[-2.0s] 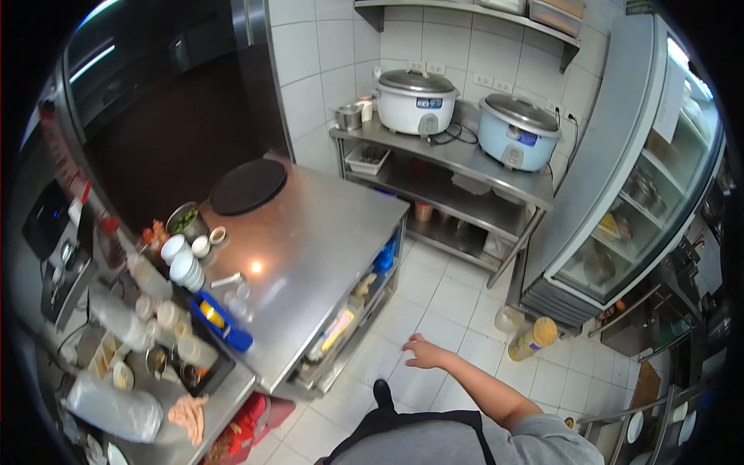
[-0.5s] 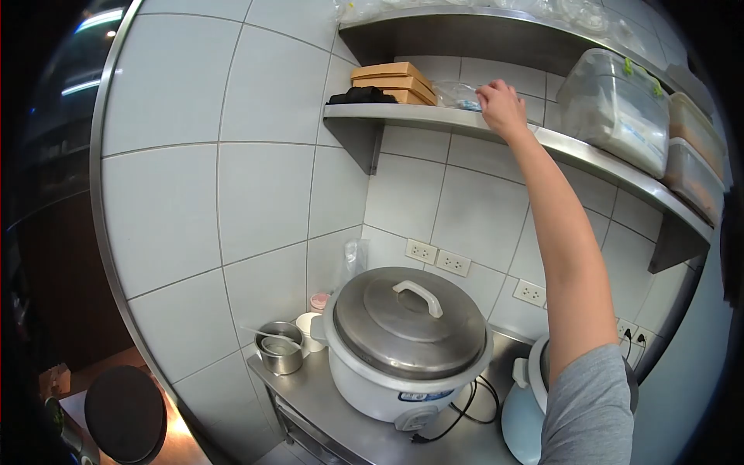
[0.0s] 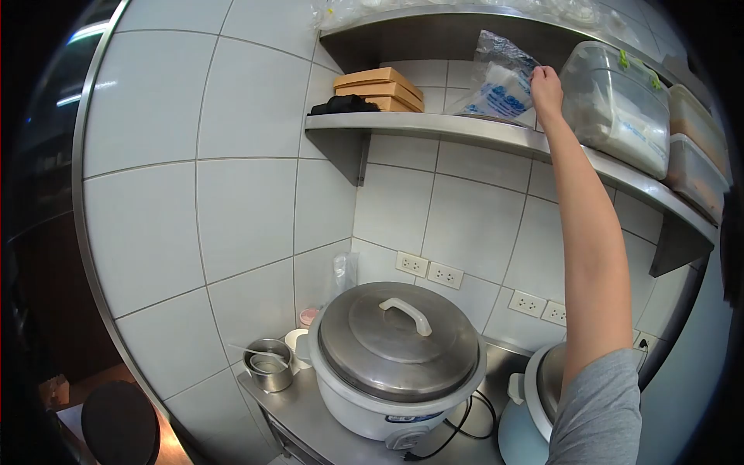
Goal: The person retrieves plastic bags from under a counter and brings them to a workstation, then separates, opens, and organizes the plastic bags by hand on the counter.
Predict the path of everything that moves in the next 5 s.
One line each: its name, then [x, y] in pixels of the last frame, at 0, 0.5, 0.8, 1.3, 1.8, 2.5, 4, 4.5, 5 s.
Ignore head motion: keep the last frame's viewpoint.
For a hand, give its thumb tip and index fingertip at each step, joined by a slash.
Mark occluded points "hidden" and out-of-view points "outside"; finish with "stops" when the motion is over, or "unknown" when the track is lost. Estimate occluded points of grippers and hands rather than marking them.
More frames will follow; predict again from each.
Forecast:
folded stack of clear plastic bags with blue print: hidden [524, 108] [533, 380] hidden hidden hidden hidden hidden hidden
clear printed plastic wrapper: hidden [504, 100] [480, 302] hidden hidden hidden hidden hidden hidden

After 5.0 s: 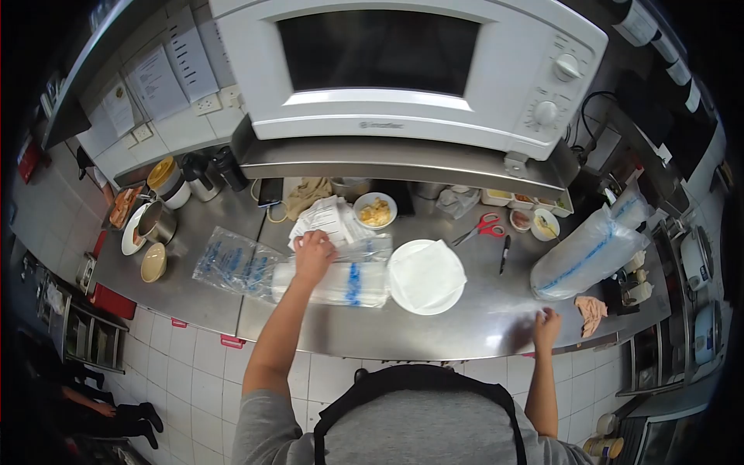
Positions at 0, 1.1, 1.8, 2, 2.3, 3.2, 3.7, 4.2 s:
clear plastic bag with blue stripe: hidden [381, 296] [450, 302] [443, 303] [478, 288] [526, 279] [543, 303] [488, 301]
clear plastic bag with blue stripe: hidden hidden hidden [468, 324] [468, 324] [468, 324] [468, 324] [454, 311]
left hand: [335, 256]/[331, 248] [402, 318]/[396, 323] [525, 321]/[527, 312] [537, 339]/[541, 328] [487, 271]/[471, 251] [566, 268]/[563, 262] [487, 269]/[483, 257] [426, 299]/[396, 255]
right hand: [540, 313]/[547, 308] [483, 329]/[479, 320] [502, 254]/[490, 256] [490, 285]/[484, 279] [522, 286]/[523, 281] [584, 280]/[590, 250] [604, 296]/[604, 292] [489, 324]/[473, 323]

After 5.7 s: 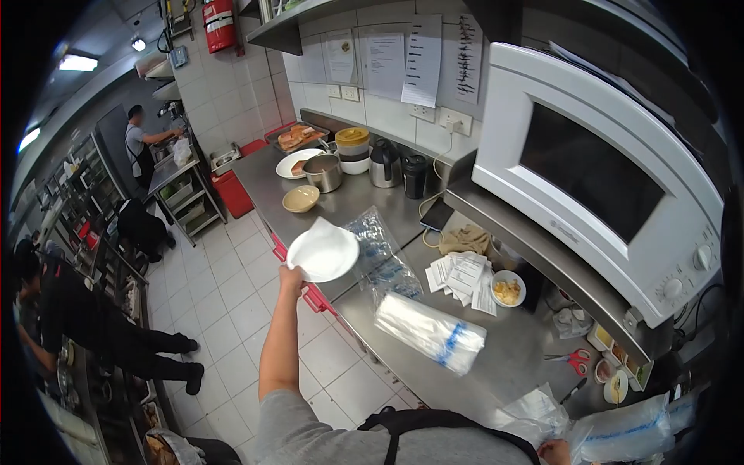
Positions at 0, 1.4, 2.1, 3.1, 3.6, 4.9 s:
white plate with paper liner: [322, 252] [324, 227] stops
clear plastic bag with blue stripe: [529, 416] [529, 416] [529, 416] [529, 416] [529, 416] outside
clear plastic bag with blue stripe: hidden [607, 457] outside [617, 457] [615, 417] [657, 435]
left hand: [301, 267]/[298, 265] [596, 462]/[620, 425] outside [643, 394]/[640, 400] [583, 418]/[585, 408] [621, 449]/[610, 451]
right hand: [547, 451]/[540, 451] [601, 464]/[625, 441] outside [657, 435]/[658, 433] [604, 448]/[608, 443] [630, 463]/outside

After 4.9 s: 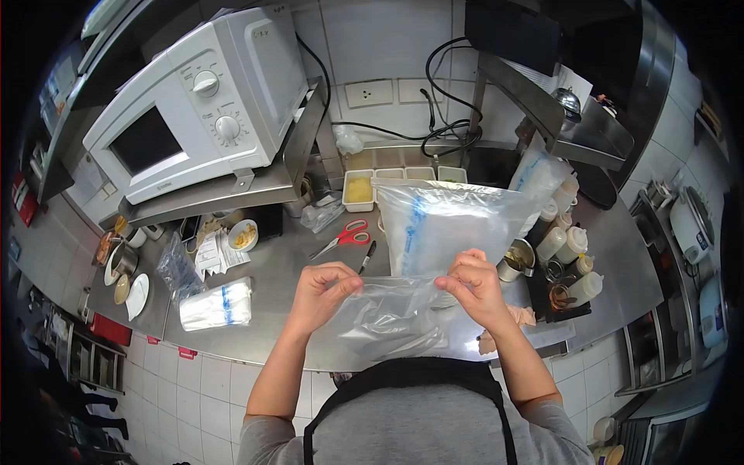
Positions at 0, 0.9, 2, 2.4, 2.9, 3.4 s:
clear plastic bag with blue stripe: [393, 316] [453, 279] [447, 239] stops
peach wiping cloth: [511, 325] hidden [436, 338] [323, 304] [272, 295] [315, 316]
left hand: [364, 283]/[356, 294] [391, 208]/[398, 213] [415, 336]/[412, 331] [296, 334]/[291, 329] [215, 317]/[210, 308] [179, 229]/[182, 234]
right hand: [437, 285]/[448, 288] [493, 218]/[488, 214] [431, 344]/[430, 327] [354, 302]/[357, 283] [294, 307]/[291, 286] [355, 319]/[353, 309]

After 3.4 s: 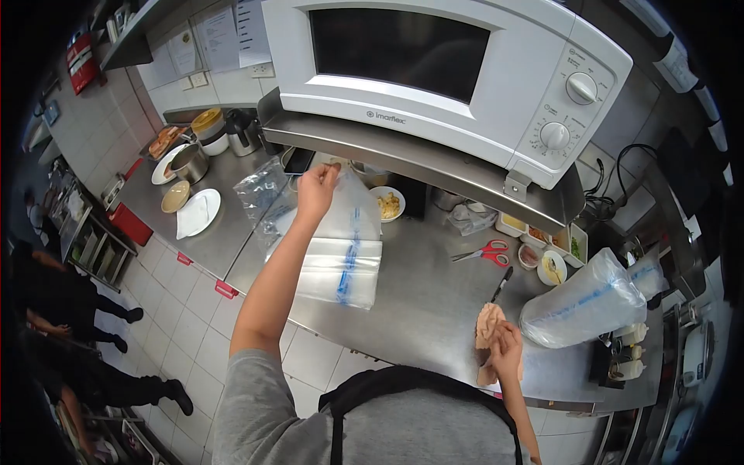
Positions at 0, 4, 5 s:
clear plastic bag with blue stripe: [343, 215] hidden [612, 430]
peach wiping cloth: [493, 337] hidden [587, 395]

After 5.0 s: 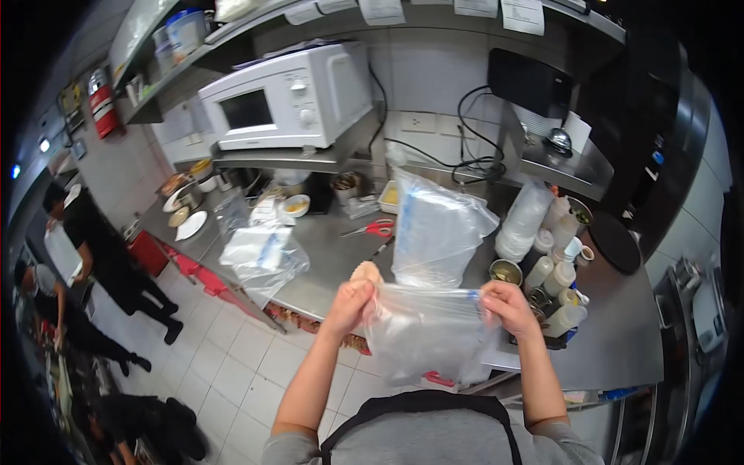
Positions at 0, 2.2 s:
clear plastic bag with blue stripe: [428, 331] [436, 228]
left hand: [371, 282]/[376, 302] [288, 233]/[288, 233]
right hand: [491, 295]/[485, 297] [320, 245]/[330, 211]

